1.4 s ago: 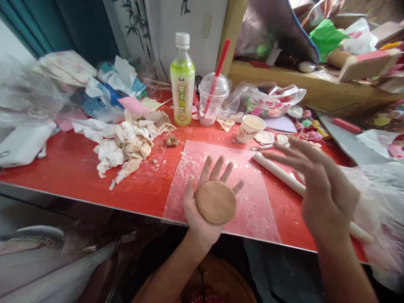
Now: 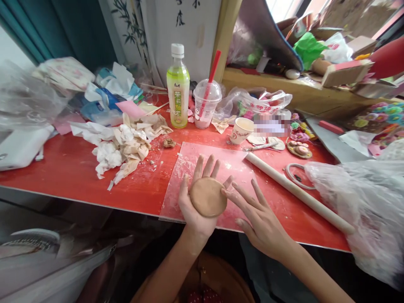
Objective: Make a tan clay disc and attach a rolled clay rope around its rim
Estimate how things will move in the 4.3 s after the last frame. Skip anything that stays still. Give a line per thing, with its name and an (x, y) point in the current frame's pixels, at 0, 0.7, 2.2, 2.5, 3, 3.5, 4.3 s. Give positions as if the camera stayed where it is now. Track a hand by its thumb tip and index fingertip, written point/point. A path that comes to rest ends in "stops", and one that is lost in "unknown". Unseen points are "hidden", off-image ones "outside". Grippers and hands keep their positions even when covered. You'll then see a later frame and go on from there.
right hand: (232, 229)/(226, 198) (226, 241)/(217, 207) (215, 240)/(203, 210) (205, 222)/(201, 187) (201, 226)/(194, 192) (212, 238)/(201, 204) (205, 245)/(202, 201)

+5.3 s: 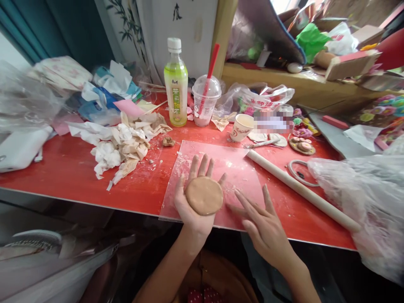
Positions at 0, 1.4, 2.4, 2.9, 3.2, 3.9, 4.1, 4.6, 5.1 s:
tan clay disc: (204, 195) (211, 200) stops
left hand: (183, 174)/(196, 156) (194, 173)/(210, 156) (190, 174)/(208, 157) stops
right hand: (242, 220)/(238, 192) (224, 208)/(223, 177) (234, 236)/(227, 201) (225, 253)/(219, 210) (222, 220)/(222, 183) (215, 248)/(215, 205) (216, 229)/(217, 193) (215, 223)/(218, 188) (218, 216)/(216, 187)

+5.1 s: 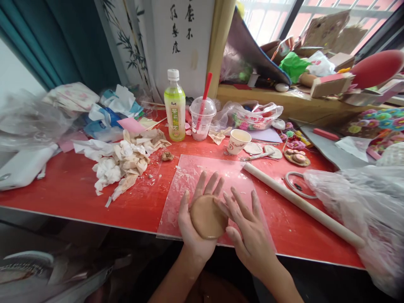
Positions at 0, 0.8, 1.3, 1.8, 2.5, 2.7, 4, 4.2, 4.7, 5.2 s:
right hand: (216, 235)/(214, 203) (210, 244)/(208, 206) (197, 245)/(194, 206) (212, 250)/(212, 212) (213, 261)/(210, 225) (215, 257)/(216, 219) (224, 233)/(211, 213) (227, 235)/(214, 213) (214, 199)/(209, 179) (205, 287)/(205, 211)

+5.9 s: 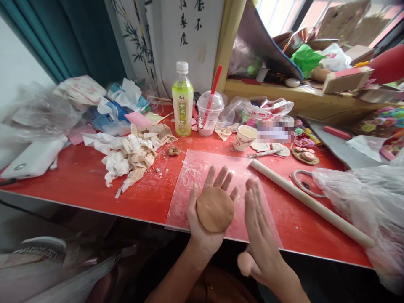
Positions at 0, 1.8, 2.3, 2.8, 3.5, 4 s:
tan clay disc: (215, 210) (220, 213) (214, 211) (229, 224) (234, 223) (224, 220)
left hand: (196, 185)/(213, 167) (205, 185)/(222, 168) (197, 189)/(220, 169) (212, 188)/(235, 172) (189, 188)/(196, 168) (204, 187)/(221, 169)
right hand: (215, 269)/(234, 194) (228, 214)/(254, 162) (216, 265)/(212, 182) (220, 202)/(209, 190) (261, 203)/(230, 190) (272, 210)/(277, 181)

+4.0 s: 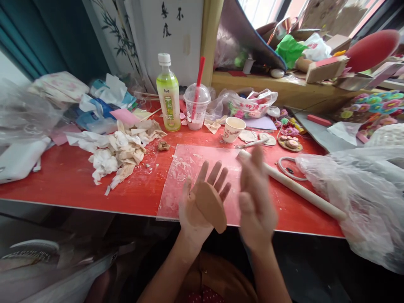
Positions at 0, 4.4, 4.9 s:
tan clay disc: (210, 206) (225, 206) (214, 185)
left hand: (190, 177)/(208, 159) (237, 199)/(234, 194) (215, 172)/(206, 160)
right hand: (247, 189)/(249, 162) (250, 183)/(210, 172) (216, 196)/(210, 174)

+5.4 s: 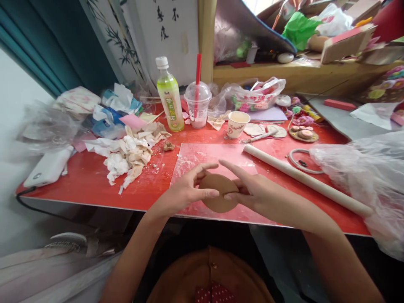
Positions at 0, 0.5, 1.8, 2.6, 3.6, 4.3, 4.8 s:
tan clay disc: (218, 193) (215, 185) (219, 184) (222, 188) (214, 173) (224, 181) (221, 189)
left hand: (222, 193)/(220, 170) (219, 181)/(212, 169) (219, 182)/(212, 178) (220, 187)/(218, 181) (208, 170)/(208, 168) (221, 181)/(216, 172) (217, 179)/(213, 180)
right hand: (225, 196)/(217, 161) (224, 189)/(217, 185) (226, 187)/(223, 181) (225, 183)/(221, 184) (240, 174)/(227, 164) (229, 184)/(218, 176) (228, 192)/(217, 185)

